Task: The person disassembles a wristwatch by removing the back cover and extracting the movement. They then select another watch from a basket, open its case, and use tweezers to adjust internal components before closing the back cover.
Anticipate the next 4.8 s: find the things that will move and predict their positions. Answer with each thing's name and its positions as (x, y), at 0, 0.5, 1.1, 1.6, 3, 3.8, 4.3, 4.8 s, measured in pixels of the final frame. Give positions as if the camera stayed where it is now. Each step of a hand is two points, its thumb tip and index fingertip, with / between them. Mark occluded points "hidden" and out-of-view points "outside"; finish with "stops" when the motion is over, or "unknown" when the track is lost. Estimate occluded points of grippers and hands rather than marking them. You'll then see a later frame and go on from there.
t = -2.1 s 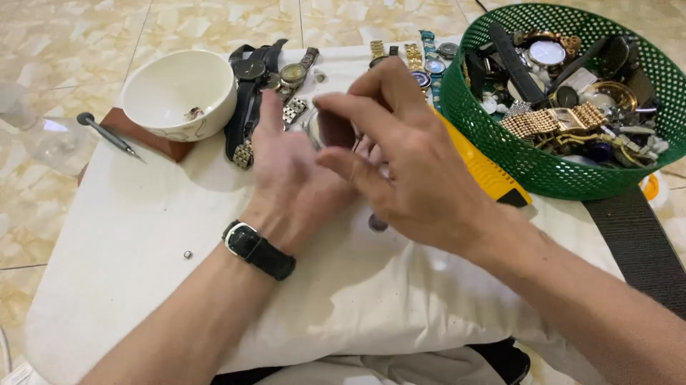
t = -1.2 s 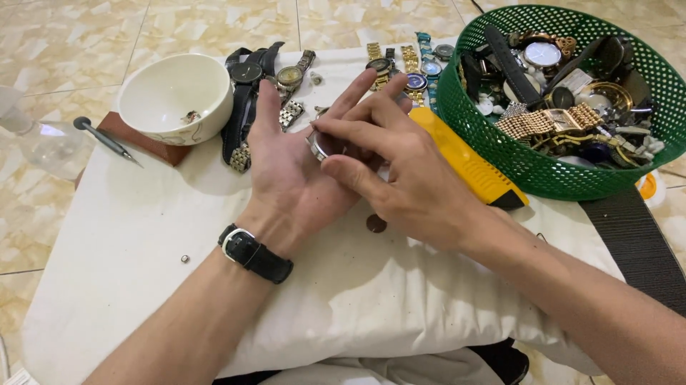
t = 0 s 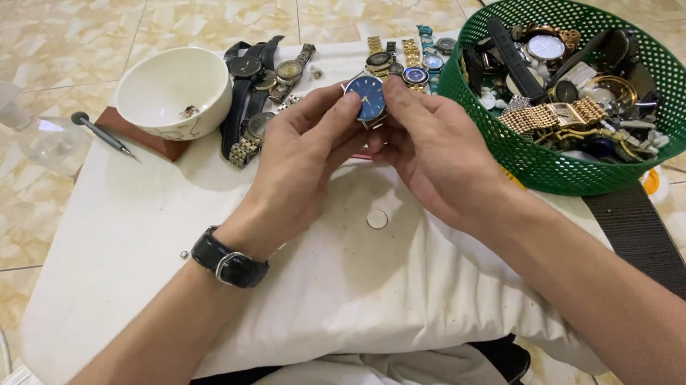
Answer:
strapless blue-dial watch: (366, 98) (363, 104) (337, 177) (333, 179) (328, 144) (328, 140) (321, 131) (325, 128)
yellow utility knife: (510, 178) (510, 178) (510, 178) hidden (374, 120) (397, 147) (411, 163) (405, 168)
left hand: (350, 103)/(367, 92) (343, 109)/(361, 96) (338, 193)/(338, 150) (342, 199)/(334, 158) (335, 169)/(333, 124) (330, 158)/(330, 123) (326, 149)/(332, 112) (310, 134)/(332, 107)
right hand: (391, 83)/(367, 112) (382, 94)/(359, 124) (362, 192)/(337, 158) (414, 129)/(414, 107) (390, 126)/(381, 146) (364, 161)/(330, 131) (359, 183)/(363, 158) (358, 192)/(346, 137)

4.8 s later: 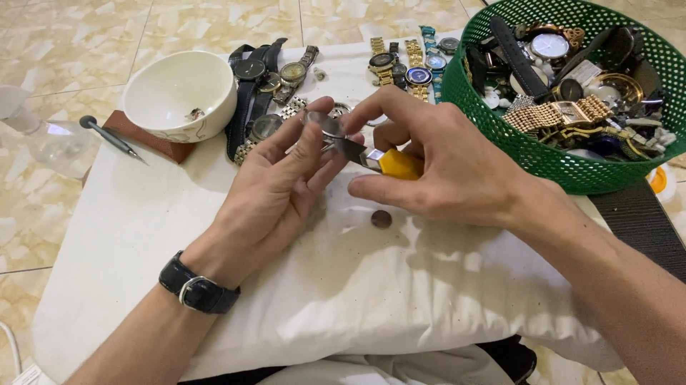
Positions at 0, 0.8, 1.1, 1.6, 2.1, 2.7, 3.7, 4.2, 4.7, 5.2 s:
strapless blue-dial watch: (325, 126) (329, 131) (330, 132) (331, 133) (320, 131) (317, 125) (308, 114) (321, 115) (337, 123) (353, 168)
round steel watch back cover: hidden hidden hidden hidden hidden hidden hidden (322, 91) (360, 89) (393, 184)
yellow utility knife: (405, 165) (399, 158) (396, 159) (390, 161) (383, 163) (385, 158) (378, 153) (403, 139) (427, 125) (493, 198)
left hand: (310, 133)/(331, 105) (296, 126)/(323, 135) (299, 123)/(335, 121) (304, 134)/(331, 128) (293, 127)/(322, 108) (292, 124)/(322, 105) (284, 119)/(311, 86) (292, 120)/(314, 125) (312, 135)/(336, 93) (364, 196)/(354, 150)
right hand: (359, 190)/(346, 135) (348, 161)/(319, 117) (346, 161)/(315, 117) (349, 162)/(315, 121) (337, 165)/(310, 117) (341, 165)/(309, 116) (335, 156)/(305, 107) (347, 132)/(315, 84) (358, 95)/(352, 85) (393, 178)/(403, 190)

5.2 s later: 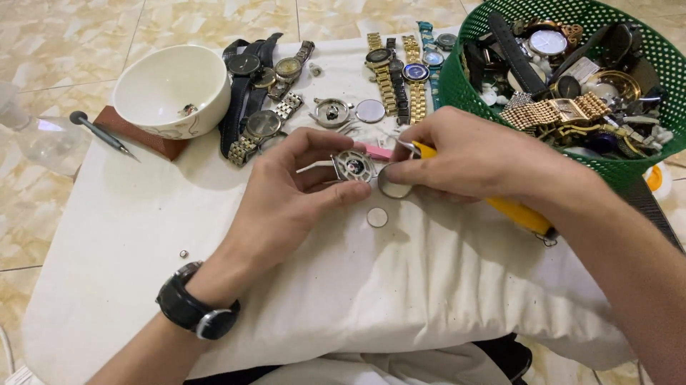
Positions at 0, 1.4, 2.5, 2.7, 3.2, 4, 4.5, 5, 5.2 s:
strapless blue-dial watch: (353, 167) (345, 179) (340, 173) (341, 176) (348, 174) stops
yellow utility knife: (495, 198) (389, 107) (460, 163) (470, 113) stops
pink tweezers: (375, 151) (375, 151) (375, 151) (375, 151) (375, 151) (375, 151) (358, 123) (347, 125) (347, 125)
steel tweezers: hidden (341, 131) hidden hidden hidden hidden (299, 162) (310, 155) (310, 155)
open silver watch case: (331, 112) (331, 112) (331, 112) (331, 112) (331, 112) (336, 112) (339, 109) (344, 93) (344, 93)
left hand: (364, 195)/(354, 148) (364, 196)/(357, 155) (359, 189)/(350, 139) (363, 195)/(350, 147) (359, 159)/(358, 143) (337, 130)/(344, 88) (328, 126)/(335, 88) (336, 112)/(324, 62) (293, 119)/(300, 61)
right hand: (393, 177)/(403, 189) (371, 114)/(380, 81) (404, 65)/(401, 43) (431, 17)/(413, 1) (434, 25)/(415, 1) (435, 18)/(415, 2) (431, 22)/(412, 4) (431, 24)/(414, 4) (434, 30)/(416, 9)

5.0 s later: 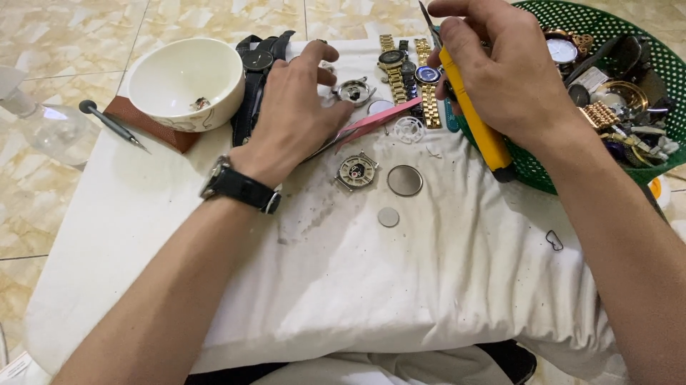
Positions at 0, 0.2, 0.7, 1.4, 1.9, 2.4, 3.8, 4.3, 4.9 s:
yellow utility knife: (475, 113) (474, 115) (406, 110) (406, 113) (407, 109) (423, 123) (435, 111) hidden hidden
steel tweezers: (318, 151) (318, 151) (318, 151) (335, 149) (314, 147) stops
open silver watch case: (354, 92) (354, 92) (354, 92) (354, 92) (354, 92) (354, 92) (354, 92) (354, 92) (345, 75)
silver link-band watch: (269, 120) (269, 120) (292, 119) (327, 108) (288, 119) (308, 102) hidden hidden (306, 101)
silver watch bezel ring: (282, 141) (282, 141) (282, 141) (282, 141) (282, 141) (306, 143) hidden hidden hidden
left hand: (344, 110)/(334, 60) (301, 114)/(311, 57) (303, 129)/(300, 82) (315, 152)/(335, 113) (292, 165)/(300, 123) (327, 140)/(321, 125) (338, 114)/(338, 103) (335, 129)/(348, 110) (308, 131)/(313, 118)
right hand: (445, 26)/(428, 6) (447, 32)/(429, 11) (380, 115)/(382, 65) (387, 119)/(381, 74) (388, 105)/(384, 69) (421, 124)/(419, 64) (427, 125)/(438, 85) (409, 122)/(410, 114) (371, 106)/(365, 106)

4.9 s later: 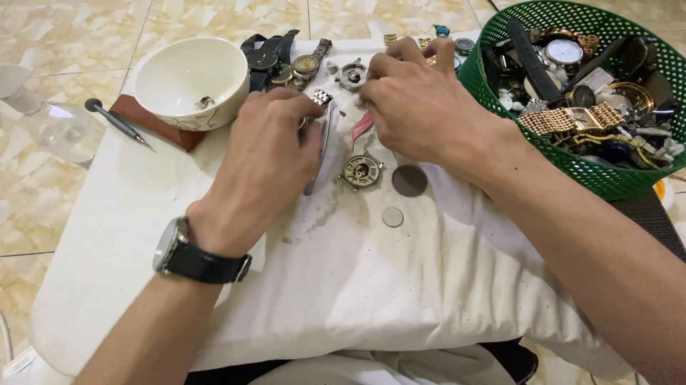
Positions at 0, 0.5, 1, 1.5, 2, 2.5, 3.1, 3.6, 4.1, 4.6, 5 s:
silver link-band watch: (316, 102) (312, 104) (309, 104) hidden hidden hidden (281, 136) stops
wide rose-gold bracelet watch: (571, 119) (571, 119) (571, 119) (571, 119) (571, 119) (571, 119) (584, 129) (592, 97) (584, 114) (526, 134) (529, 151)
dark-dial leather strap watch: (598, 62) (598, 62) (598, 62) (598, 62) (598, 62) (598, 62) (598, 62) (598, 62) (598, 62) (556, 77) (570, 86)
left hand: (315, 131)/(320, 118) (311, 134)/(314, 126) (310, 133)/(313, 121) (322, 88)/(316, 93) (325, 81)/(320, 73) (390, 44)/(410, 37) (495, 75)/(519, 62) (513, 127)/(527, 95) (491, 74)/(495, 95) (485, 151)/(499, 134) (501, 153)/(503, 147)
right hand: (378, 106)/(372, 107) (362, 77)/(353, 75) (380, 33)/(368, 29) (397, 78)/(378, 76) (382, 84)/(378, 69) (517, 62)/(514, 41) (522, 133)/(516, 118) (554, 111)/(542, 80) (579, 153)/(570, 108) (600, 79)/(583, 75) (575, 146)/(574, 120)

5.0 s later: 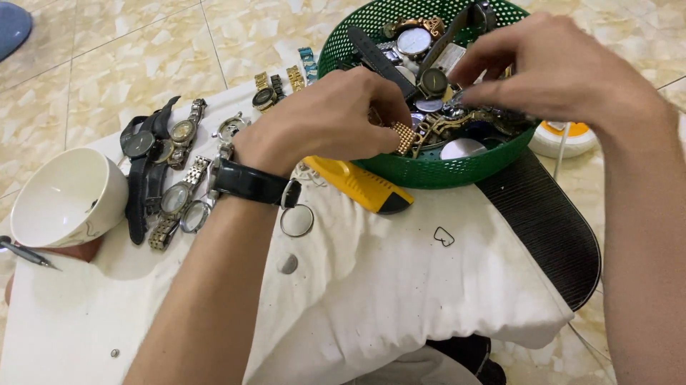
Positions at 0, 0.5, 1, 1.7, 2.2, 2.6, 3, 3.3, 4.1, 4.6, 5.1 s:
wide rose-gold bracelet watch: (401, 136) (390, 137) (380, 141) (380, 141) hidden hidden hidden hidden hidden hidden hidden
flat black strap watch: (381, 61) (381, 61) (388, 82) (366, 106) hidden hidden hidden hidden hidden hidden hidden
dark-dial leather strap watch: (445, 48) (436, 45) (430, 45) (430, 45) (430, 34) (427, 36) stops
left hand: (389, 141)/(398, 131) (373, 121)/(395, 126) (360, 88)/(392, 55) (339, 96)/(363, 92) (422, 112)/(427, 92) (424, 108)/(425, 92) (427, 120)/(418, 93) (413, 90)/(393, 75) (411, 101)/(421, 91) (423, 94)/(414, 88) (408, 115)/(406, 85)
right hand: (470, 105)/(464, 79) (461, 47)/(454, 44) (421, 125)/(416, 105) (469, 72)/(451, 58) (504, 29)/(460, 20) (461, 28)/(439, 25) (487, 68)/(469, 51) (482, 89)/(479, 58) (467, 75)/(456, 47) (463, 104)/(458, 98) (463, 117)/(470, 76)

